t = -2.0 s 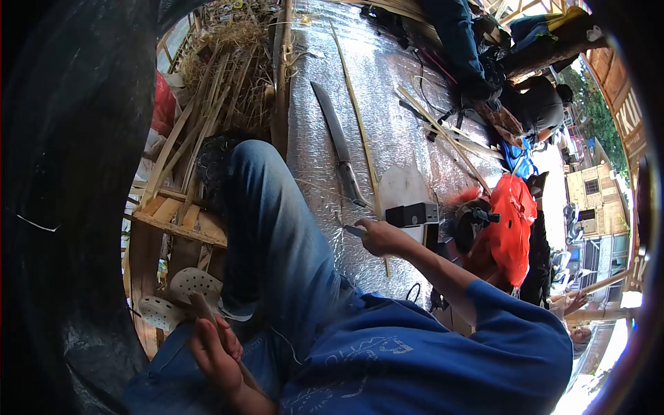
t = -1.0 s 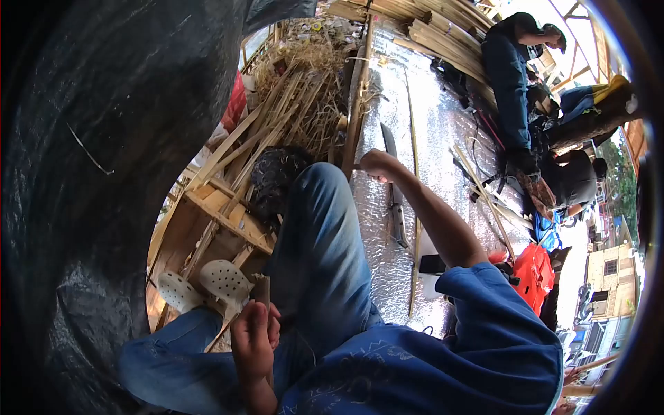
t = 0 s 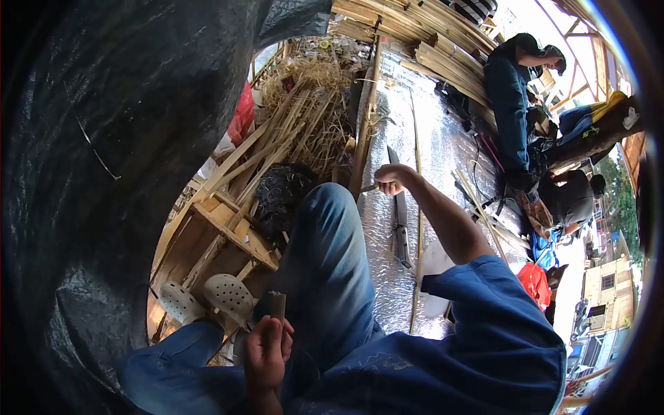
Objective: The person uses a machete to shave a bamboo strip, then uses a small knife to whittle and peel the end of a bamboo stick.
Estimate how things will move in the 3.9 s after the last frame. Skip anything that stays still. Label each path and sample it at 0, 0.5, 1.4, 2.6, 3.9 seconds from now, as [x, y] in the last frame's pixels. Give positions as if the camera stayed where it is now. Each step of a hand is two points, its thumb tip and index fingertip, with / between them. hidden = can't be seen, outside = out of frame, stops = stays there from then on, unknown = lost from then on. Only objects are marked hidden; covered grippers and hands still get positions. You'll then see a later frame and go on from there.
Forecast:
small knife with green handle: [378, 187] [376, 163] [380, 149] [392, 139] [267, 300]
short flat bamboo stick: [276, 311] [276, 313] [278, 312] [278, 309] [261, 351]
right hand: [376, 187]/[381, 186] [386, 156]/[386, 151] [398, 120]/[385, 133] [433, 117]/[426, 136] [330, 330]/[294, 299]

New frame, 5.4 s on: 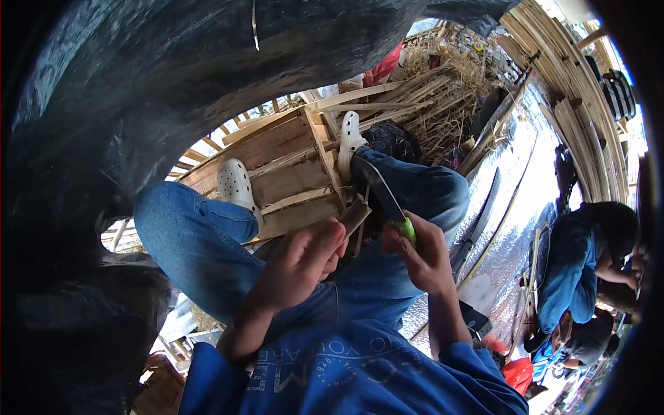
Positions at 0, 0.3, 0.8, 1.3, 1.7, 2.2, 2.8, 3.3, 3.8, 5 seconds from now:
small knife with green handle: [391, 205] [375, 215] [335, 177] [354, 215] [371, 196] [328, 195] [347, 210] [367, 220] [361, 234] [377, 217]
short flat bamboo stick: [349, 223] [344, 221] [370, 255] [342, 222] [347, 223] [342, 225] [337, 223] [342, 231] [347, 231] [347, 222]
left hand: [340, 225]/[339, 256] [330, 221]/[330, 255] [364, 258]/[349, 288] [333, 228]/[330, 260] [333, 225]/[333, 256] [339, 234]/[333, 264] [327, 226]/[326, 256] [335, 237]/[330, 263] [347, 242]/[335, 253] [340, 228]/[338, 248]
right hand: [393, 228]/[384, 228] [377, 229]/[384, 230] [347, 195]/[344, 188] [343, 223]/[334, 211] [353, 206]/[354, 209] [325, 199]/[329, 201] [342, 213]/[342, 204] [360, 237]/[371, 241] [366, 233]/[376, 244] [361, 211]/[363, 220]

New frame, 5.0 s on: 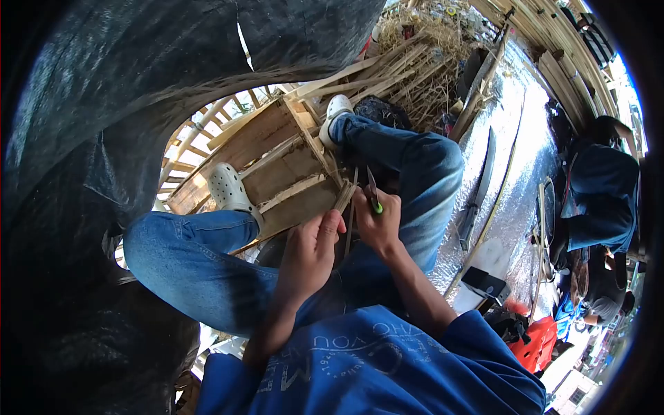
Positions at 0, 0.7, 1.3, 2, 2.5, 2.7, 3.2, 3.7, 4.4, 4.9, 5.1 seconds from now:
small knife with green handle: [373, 194] [319, 179] [395, 139] [360, 212] [391, 119] [419, 142] [335, 184] [405, 163] [374, 171] [370, 149] [369, 150]
short flat bamboo stick: [341, 204] [315, 191] [355, 198] [365, 220] [373, 214] [362, 204] [334, 192] [364, 205] [351, 202] stops
left hand: [334, 212]/[337, 233] [315, 190]/[318, 206] [349, 204]/[351, 228] [352, 216]/[357, 231] [366, 225]/[368, 238] [349, 208]/[354, 225] [330, 190]/[336, 208] [360, 216]/[354, 238] [340, 202]/[351, 215] stops
right hand: [356, 190]/[359, 200] [323, 180]/[329, 177] [383, 148]/[384, 160] [383, 221]/[389, 216] [394, 133]/[396, 144] [410, 143]/[410, 159] [355, 170]/[358, 177] [387, 171]/[390, 189] [391, 169]/[373, 182] [364, 169]/[355, 177] [364, 168]/[355, 176]

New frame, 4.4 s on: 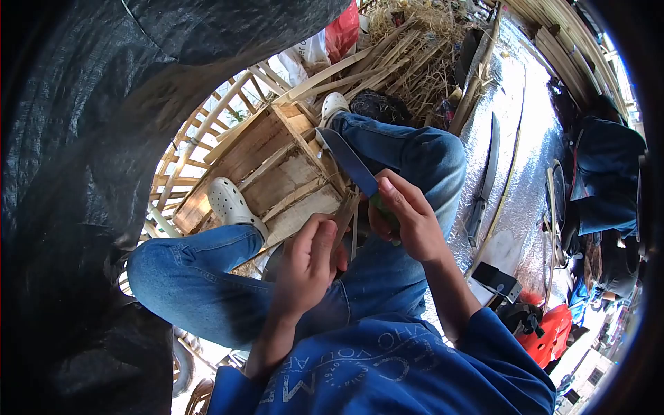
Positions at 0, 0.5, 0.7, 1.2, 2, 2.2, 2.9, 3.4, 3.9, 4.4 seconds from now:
small knife with green handle: [365, 182] [359, 158] [358, 158] [347, 165] [355, 192] [348, 190] [378, 184] [342, 191] [376, 181] [348, 242]
short flat bamboo stick: [342, 218] [342, 220] [343, 219] [344, 218] [335, 221] [340, 224] [338, 227] [334, 227] [335, 228] [329, 258]
left hand: [330, 220]/[344, 231] [329, 223]/[343, 236] [330, 222]/[344, 235] [329, 221]/[344, 233] [318, 218]/[338, 241] [323, 219]/[344, 243] [322, 221]/[344, 241] [317, 220]/[342, 243] [328, 226]/[340, 242] [363, 261]/[357, 236]
right hand: [383, 180]/[365, 193] [354, 181]/[344, 191] [354, 178]/[345, 188] [347, 179]/[334, 185] [369, 197]/[339, 184] [361, 188]/[334, 169] [394, 182]/[343, 158] [357, 204]/[322, 181] [389, 190]/[346, 160] [372, 252]/[332, 195]

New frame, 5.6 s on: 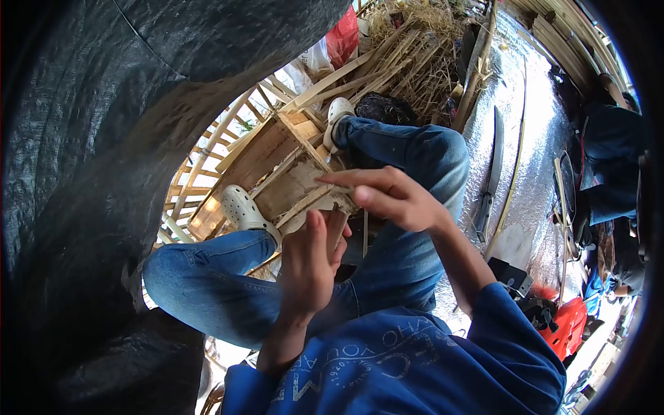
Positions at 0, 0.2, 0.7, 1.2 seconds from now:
small knife with green handle: [351, 192] [353, 222] [330, 237] [323, 236]
short flat bamboo stick: [334, 231] [334, 227] [314, 251] [316, 251]
left hand: [320, 210]/[344, 239] [320, 220]/[344, 239] [274, 252]/[338, 251] [285, 259]/[338, 236]
right hand: [356, 198]/[324, 183] [365, 216]/[333, 196] [348, 244]/[318, 194] [343, 243]/[315, 195]

